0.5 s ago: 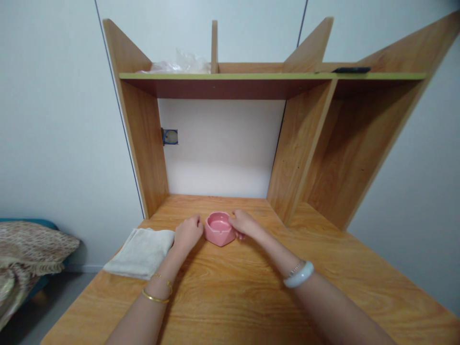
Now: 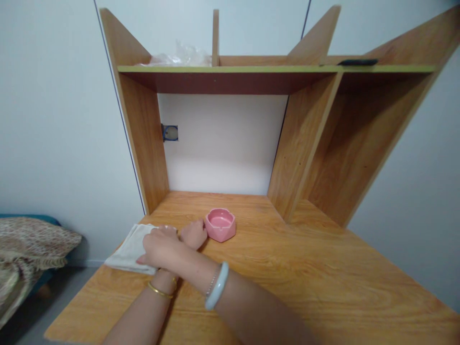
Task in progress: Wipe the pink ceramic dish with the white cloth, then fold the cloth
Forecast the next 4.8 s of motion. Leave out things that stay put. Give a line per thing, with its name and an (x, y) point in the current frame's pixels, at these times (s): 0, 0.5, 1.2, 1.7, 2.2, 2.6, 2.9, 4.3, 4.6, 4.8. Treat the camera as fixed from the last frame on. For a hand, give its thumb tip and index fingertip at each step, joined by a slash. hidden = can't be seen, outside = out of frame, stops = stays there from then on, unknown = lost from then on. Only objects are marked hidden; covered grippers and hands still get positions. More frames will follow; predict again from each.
pink ceramic dish: (221, 224) (221, 224) (221, 224) (221, 224) (223, 225) (224, 226) (221, 231) (235, 227) (239, 219) (237, 221)
white cloth: (159, 226) (171, 208) (250, 220) (251, 237) (285, 214) (252, 231) (238, 230) (250, 239) (251, 235) (249, 238)
left hand: (203, 228)/(203, 229) (206, 224)/(206, 223) (201, 225)/(202, 226) (205, 218)/(206, 221) (212, 218)/(212, 222) (214, 218)/(216, 224) (216, 219)/(220, 220) (239, 234)/(227, 206) (247, 242)/(231, 210) (244, 241)/(229, 210)

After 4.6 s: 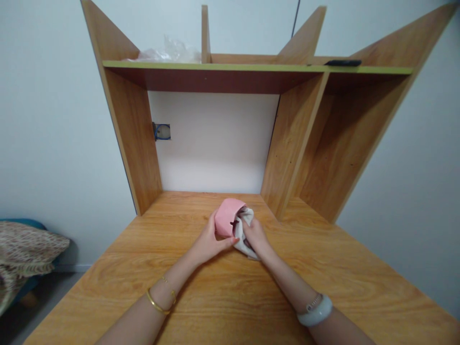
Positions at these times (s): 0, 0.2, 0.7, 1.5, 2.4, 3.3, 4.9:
pink ceramic dish: (229, 217) (227, 219) (224, 225) (226, 220) (223, 224) (223, 216) (226, 220)
white cloth: (243, 233) (240, 236) (241, 239) (242, 243) (241, 244) (239, 237) (245, 243)
right hand: (239, 217)/(234, 220) (233, 223)/(230, 226) (237, 220)/(239, 220) (233, 223)/(236, 220) (238, 221)/(240, 209) (231, 222)/(230, 216) (236, 220)/(243, 204)

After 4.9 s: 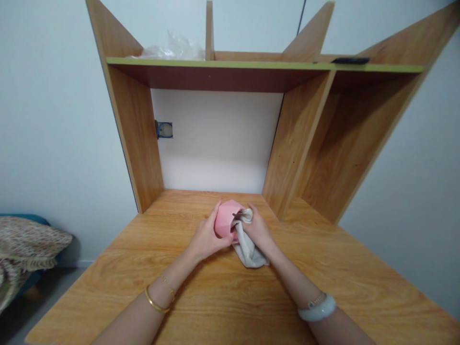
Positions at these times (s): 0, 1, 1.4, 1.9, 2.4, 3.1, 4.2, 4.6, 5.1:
left hand: (234, 236)/(220, 201) (236, 233)/(218, 201) (228, 240)/(224, 209) (236, 233)/(218, 202) (234, 237)/(223, 206) (238, 234)/(219, 202) (236, 234)/(222, 205) (234, 238)/(225, 210) (230, 229)/(218, 204)

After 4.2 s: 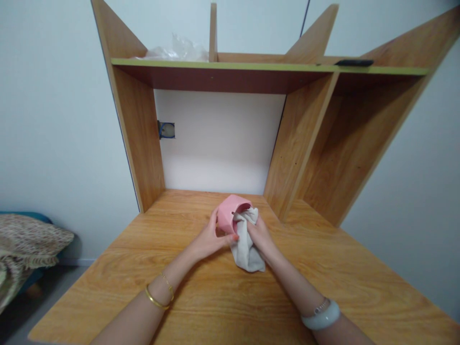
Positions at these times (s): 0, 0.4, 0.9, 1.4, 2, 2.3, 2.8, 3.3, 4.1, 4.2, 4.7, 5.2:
pink ceramic dish: (231, 214) (230, 221) (229, 225) (227, 218) (228, 229) (229, 232) (231, 216) (230, 224) (231, 218) (230, 220) (228, 226) (229, 218)
white cloth: (245, 243) (247, 249) (247, 249) (243, 248) (248, 254) (248, 254) (246, 248) (248, 250) (245, 248) (244, 248) (246, 251) hidden
left hand: (237, 235)/(223, 205) (235, 239)/(227, 211) (232, 230)/(220, 204) (231, 235)/(218, 203) (225, 242)/(224, 211) (227, 241)/(225, 211) (236, 237)/(221, 206) (230, 243)/(226, 211) (235, 233)/(220, 206) (233, 236)/(220, 206) (228, 232)/(222, 208) (233, 228)/(220, 205)
right hand: (241, 217)/(240, 209) (239, 222)/(250, 203) (244, 219)/(250, 202) (235, 224)/(239, 211) (242, 226)/(246, 202) (243, 227)/(245, 202) (241, 220)/(243, 207) (243, 222)/(250, 201) (238, 222)/(243, 208) (238, 223)/(247, 205) (244, 222)/(247, 202) unknown

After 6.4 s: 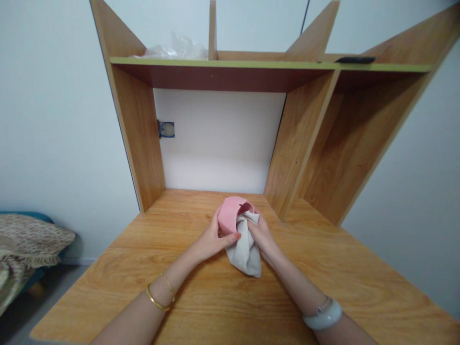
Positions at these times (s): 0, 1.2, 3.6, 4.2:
pink ceramic dish: (233, 215) (231, 230) (232, 224) (235, 218)
white cloth: (244, 247) (247, 258) (246, 255) (246, 252)
left hand: (238, 235)/(223, 203) (232, 245)/(226, 211) unknown
right hand: (241, 219)/(242, 209) (242, 227)/(247, 205) (241, 225)/(252, 204) (248, 218)/(255, 203)

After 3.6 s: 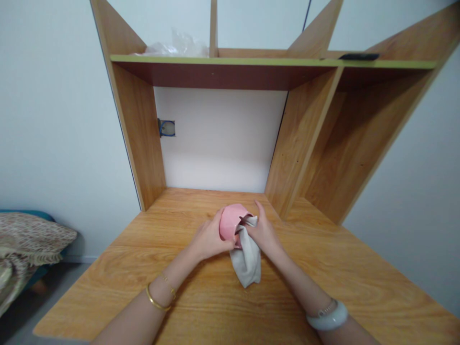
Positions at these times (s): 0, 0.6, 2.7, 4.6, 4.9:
pink ceramic dish: (233, 223) (236, 216) (210, 205) (284, 227) (279, 224)
white cloth: (247, 254) (247, 251) (234, 246) stops
right hand: (242, 223)/(253, 203) (249, 216)/(256, 202) (238, 223)/(235, 212) (297, 223)/(304, 238) (292, 221)/(298, 235)

